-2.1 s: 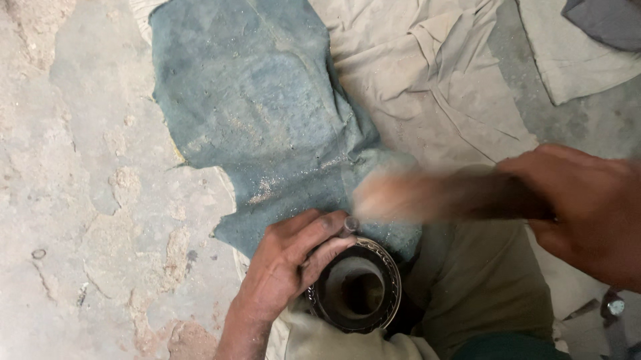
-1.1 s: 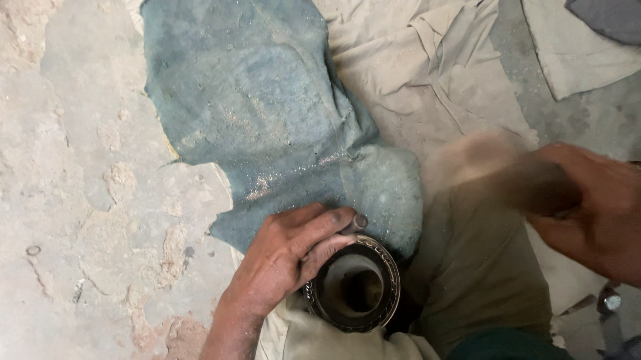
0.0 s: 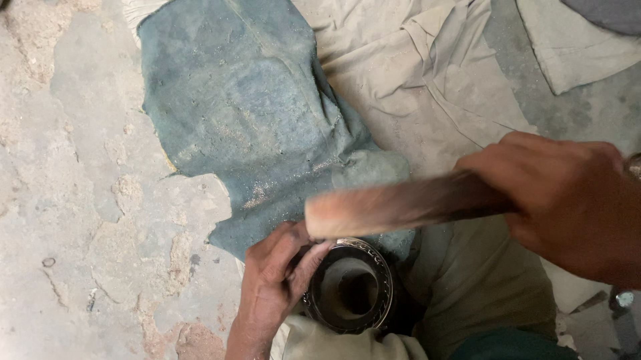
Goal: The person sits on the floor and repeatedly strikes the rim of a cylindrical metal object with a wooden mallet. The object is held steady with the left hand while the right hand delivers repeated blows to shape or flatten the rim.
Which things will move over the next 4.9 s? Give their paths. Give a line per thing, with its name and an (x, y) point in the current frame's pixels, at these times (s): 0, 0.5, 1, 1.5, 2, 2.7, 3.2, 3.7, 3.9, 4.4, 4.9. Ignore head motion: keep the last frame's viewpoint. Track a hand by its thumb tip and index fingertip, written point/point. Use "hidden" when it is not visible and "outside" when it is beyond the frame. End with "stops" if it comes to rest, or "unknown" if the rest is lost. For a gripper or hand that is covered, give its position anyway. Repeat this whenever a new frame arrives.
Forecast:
wooden mallet stick: (426, 200) (427, 191) (451, 181) (442, 195) (479, 170) (419, 199) (424, 196) (415, 204) (422, 202) (445, 181) (429, 203)
small metal chisel: (316, 241) (323, 229) (331, 226) (334, 229) (339, 227) (306, 237) (310, 238) (316, 242) (319, 238) (324, 230) (326, 232)
left hand: (329, 245)/(320, 235) (333, 247)/(323, 226) (336, 248)/(328, 221) (336, 248)/(332, 222) (334, 248)/(332, 222) (321, 248)/(303, 243) (324, 250)/(309, 239) (325, 253)/(317, 231) (326, 254)/(320, 228) stops
right hand: (495, 204)/(468, 169) (486, 201)/(461, 164) (483, 204)/(475, 167) (493, 201)/(476, 167) (490, 201)/(486, 165) (490, 201)/(456, 166) (484, 210)/(454, 169) (467, 211)/(446, 177) (471, 209)/(452, 179) (471, 212)/(459, 184) (475, 204)/(468, 186)

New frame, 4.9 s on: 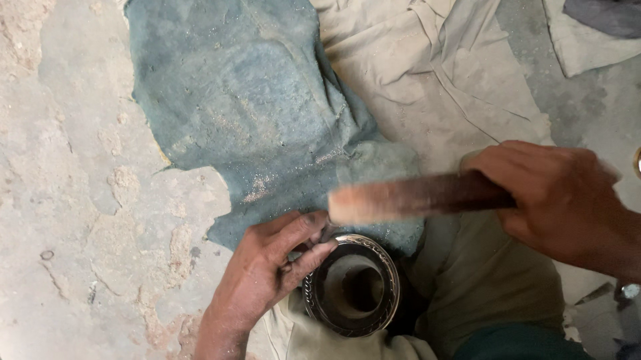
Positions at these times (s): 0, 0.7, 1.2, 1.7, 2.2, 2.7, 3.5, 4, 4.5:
wooden mallet stick: (436, 195) (446, 186) (416, 200) (410, 199) (413, 191) (409, 200) (413, 199) (429, 176) (488, 166)
small metal chisel: (330, 227) (327, 226) (294, 241) (302, 240) (305, 237) (309, 237) (313, 235) (316, 230) (328, 222)
left hand: (332, 249)/(327, 218) (329, 247)/(327, 225) (315, 251)/(300, 244) (316, 254)/(301, 249) (319, 256)/(304, 243) (319, 257)/(307, 232) (321, 255)/(314, 231) (320, 255)/(314, 228) (335, 246)/(329, 216)
right hand: (484, 197)/(477, 178) (487, 202)/(479, 177) (479, 208)/(453, 174) (473, 206)/(444, 168) (479, 211)/(453, 168) (469, 211)/(445, 175) (471, 207)/(449, 179) (461, 208)/(449, 177) (464, 233)/(467, 210)

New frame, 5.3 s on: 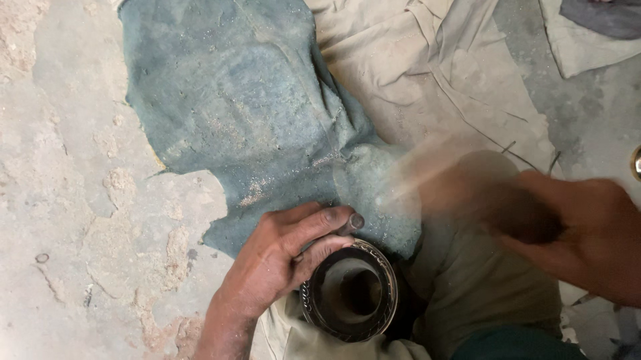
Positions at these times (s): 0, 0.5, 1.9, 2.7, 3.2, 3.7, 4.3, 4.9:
wooden mallet stick: (486, 195) (541, 126) (451, 150) (468, 123) (434, 148) (410, 190) (440, 250) (453, 293)
small metal chisel: (354, 224) (337, 215) (309, 219) (321, 217) (304, 219) (306, 223) (235, 277) (234, 275)
dark engraved metal vase: (350, 290) (348, 289) (347, 288) (347, 289) (346, 289) (340, 287) (332, 282) (320, 284)
left hand: (349, 243)/(354, 218) (340, 241)/(337, 209) (320, 245)/(313, 217) (324, 244)/(318, 210) (315, 248)/(302, 213) (311, 252)/(301, 225) (247, 283)/(246, 277) (292, 256)/(292, 231)
right hand: (495, 237)/(491, 196) (487, 216)/(504, 195) (458, 212)/(463, 185) (460, 189)/(453, 165) (455, 200)/(448, 177) (492, 211)/(461, 190) (437, 267)/(433, 233) (344, 302)/(345, 249)

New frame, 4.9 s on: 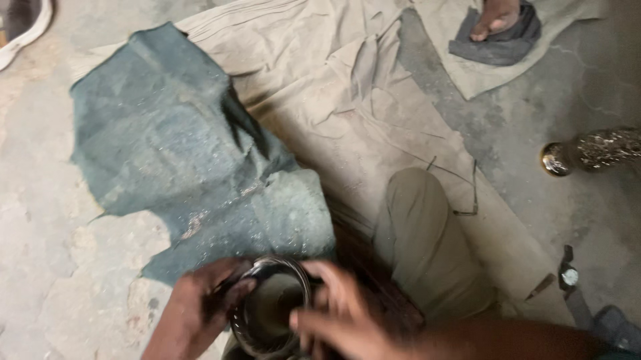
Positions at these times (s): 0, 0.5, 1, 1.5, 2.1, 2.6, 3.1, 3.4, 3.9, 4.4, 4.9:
wooden mallet stick: (391, 295) (394, 296) (375, 292) (377, 278) (379, 269) (435, 172) (349, 196) (344, 208) (343, 202) (351, 204) (352, 212)
small metal chisel: (186, 310) (183, 307) hidden hidden (209, 306) (251, 248) (258, 249) (259, 256) (262, 249) (268, 247) (271, 247)
dark engraved metal vase: (271, 308) (288, 307) (296, 298) (285, 301) (290, 301) (291, 298) (283, 298) stops
left hand: (247, 287)/(247, 264) (209, 291)/(208, 277) (249, 312)/(248, 293) (246, 287)/(254, 276) (231, 287)/(232, 274) (267, 265)/(258, 241) (267, 266)/(256, 242) (268, 265)/(255, 241) (271, 268)/(259, 243) (269, 268)/(265, 242) (270, 268)/(268, 241)
right hand: (290, 319)/(292, 270) (378, 265)/(371, 268) (349, 254)/(332, 233) (325, 328)/(318, 292) (386, 281)/(363, 242) (424, 233)/(420, 198) (396, 204)/(379, 176) (390, 207)/(368, 178) (392, 209)/(374, 180) (399, 215)/(375, 185) (398, 222)/(376, 186)

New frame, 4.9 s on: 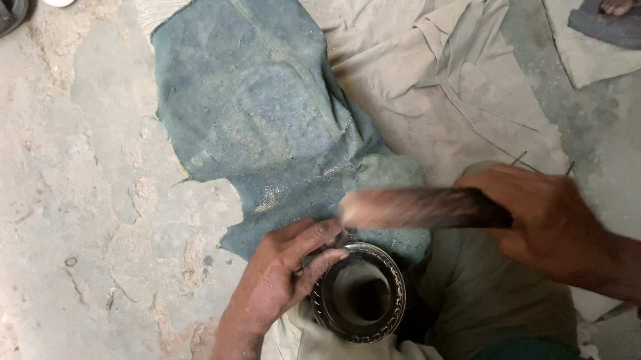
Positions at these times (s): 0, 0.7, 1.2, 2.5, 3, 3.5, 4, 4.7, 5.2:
wooden mallet stick: (436, 208) (477, 185) (429, 193) (417, 204) (441, 181) (431, 203) (410, 196) (417, 187) (424, 210)
small metal chisel: (347, 234) (353, 231) (317, 237) (326, 241) (333, 234) (329, 241) (314, 238) (320, 241) (325, 248)
left hand: (345, 257)/(343, 227) (347, 254)/(349, 224) (330, 256)/(317, 240) (336, 259)/(325, 237) (335, 259)/(329, 226) (332, 260)/(327, 231) (328, 259)/(314, 245) (329, 262)/(320, 234) (329, 265)/(322, 232)
right hand: (483, 225)/(465, 181) (493, 223)/(478, 184) (479, 208)/(467, 172) (468, 214)/(448, 181) (481, 210)/(457, 179) (481, 213)/(463, 179) (459, 209)/(444, 175) (458, 208)/(443, 180) (463, 213)/(450, 181)

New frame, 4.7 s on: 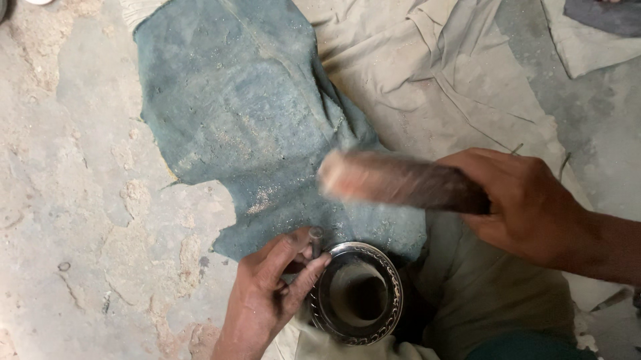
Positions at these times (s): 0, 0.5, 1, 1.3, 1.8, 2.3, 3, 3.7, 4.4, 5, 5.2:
wooden mallet stick: (413, 183) (420, 206) (416, 183) (413, 207) (428, 180) (497, 178) (457, 217) (469, 219) (463, 234) (472, 232) (487, 222)
small metal chisel: (316, 241) (320, 248) (323, 238) (323, 244) (328, 236) (344, 221) (339, 232) (350, 235) (354, 240) (363, 235) (369, 237)
left hand: (325, 262)/(315, 234) (325, 264)/(317, 232) (327, 264)/(320, 232) (326, 266)/(322, 232) (326, 265)/(323, 232) (351, 249)/(344, 218) (349, 245)/(335, 221) (353, 249)/(350, 226) (358, 251)/(357, 228) (360, 251)/(361, 227) (361, 250)/(363, 226)
right hand: (454, 204)/(438, 176) (459, 208)/(445, 177) (453, 208)/(443, 180) (457, 210)/(446, 182) (460, 206)/(454, 175) (481, 234)/(476, 184) (509, 250)/(490, 202) (507, 266)/(495, 213) (513, 267)/(501, 221) (516, 262)/(508, 219) (520, 267)/(508, 224)

